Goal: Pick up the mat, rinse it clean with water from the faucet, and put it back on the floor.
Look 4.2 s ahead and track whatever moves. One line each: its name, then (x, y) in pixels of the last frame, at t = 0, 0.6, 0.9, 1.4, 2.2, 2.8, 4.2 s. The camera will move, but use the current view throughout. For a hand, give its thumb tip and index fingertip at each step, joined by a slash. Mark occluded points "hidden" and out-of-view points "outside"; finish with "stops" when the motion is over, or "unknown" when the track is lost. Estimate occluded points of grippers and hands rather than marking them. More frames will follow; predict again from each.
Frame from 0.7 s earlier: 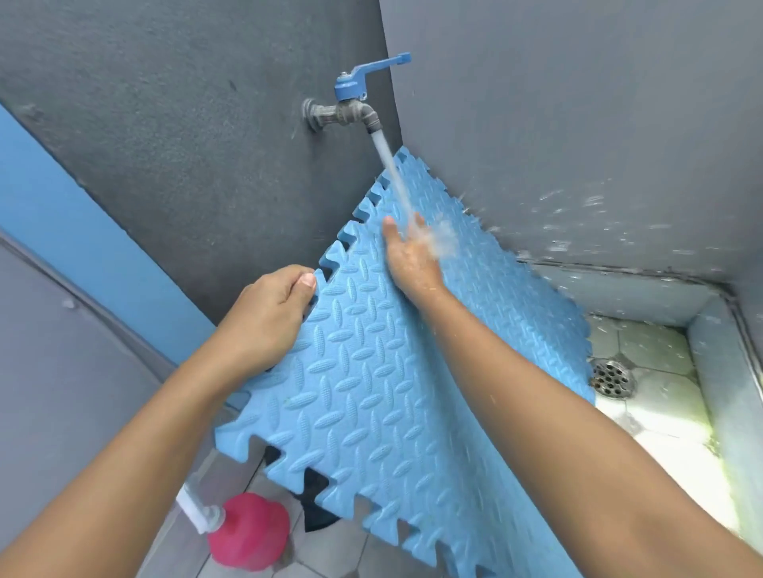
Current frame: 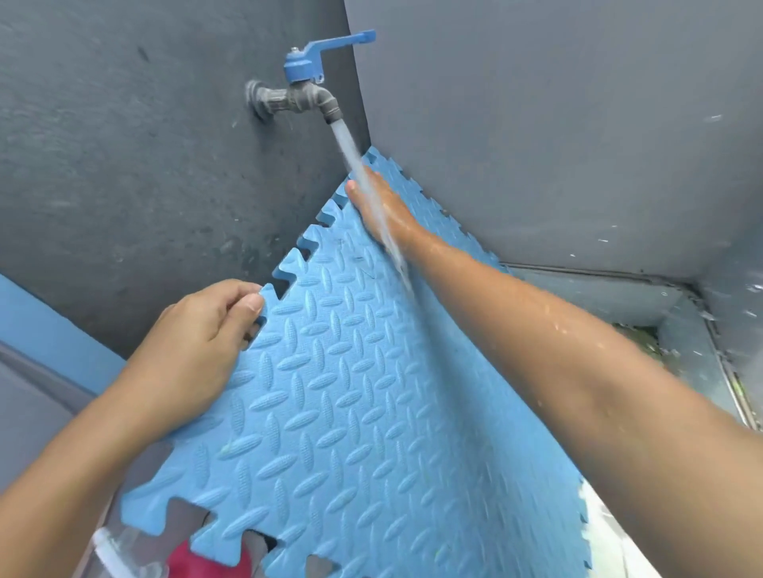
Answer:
blue foam puzzle mat: (381, 387) (374, 377) (386, 385) (404, 385) (426, 394) (495, 443) hidden
blue faucet lever handle: (324, 49) (324, 49) (324, 49) (324, 49) (307, 50) outside hidden
left hand: (255, 293)/(272, 312) (256, 300)/(271, 319) (254, 302)/(266, 323) (257, 300)/(270, 320) (306, 328)/(277, 332) unknown
right hand: (347, 182)/(351, 178) (387, 415)/(400, 364) (529, 373)/(552, 365) (358, 3)/(349, 86) (335, 52)/(339, 99) outside unknown

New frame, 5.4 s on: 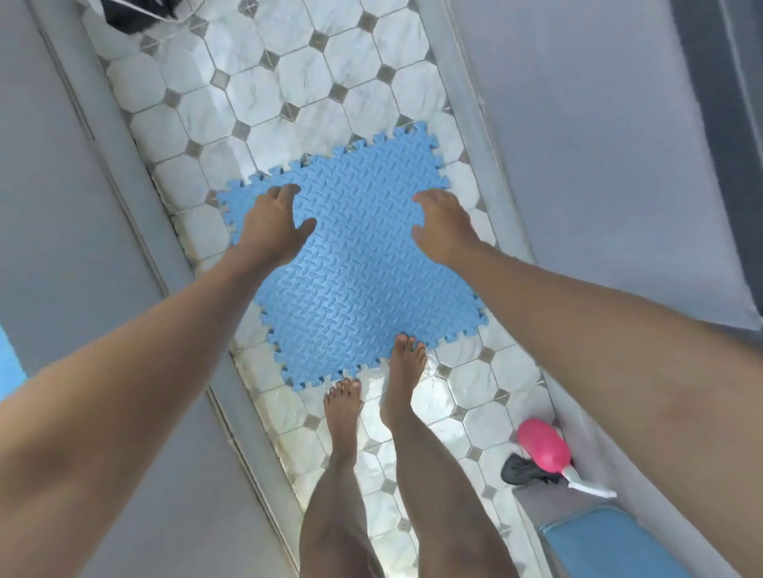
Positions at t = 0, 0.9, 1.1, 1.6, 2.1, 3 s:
pink spray bottle: (546, 447) (546, 447) (546, 447) (548, 454) (590, 532) hidden
black cloth: (528, 472) (528, 472) (528, 472) (544, 467) (574, 550) hidden
left hand: (312, 221)/(294, 193) (560, 522)/(561, 479) (567, 521)/(574, 486) (559, 476)/(564, 462) outside/(634, 575) unknown
right hand: (420, 230)/(419, 202) (538, 544)/(535, 540) (540, 525)/(537, 525) (520, 455)/(530, 480) (578, 560)/(580, 553) unknown

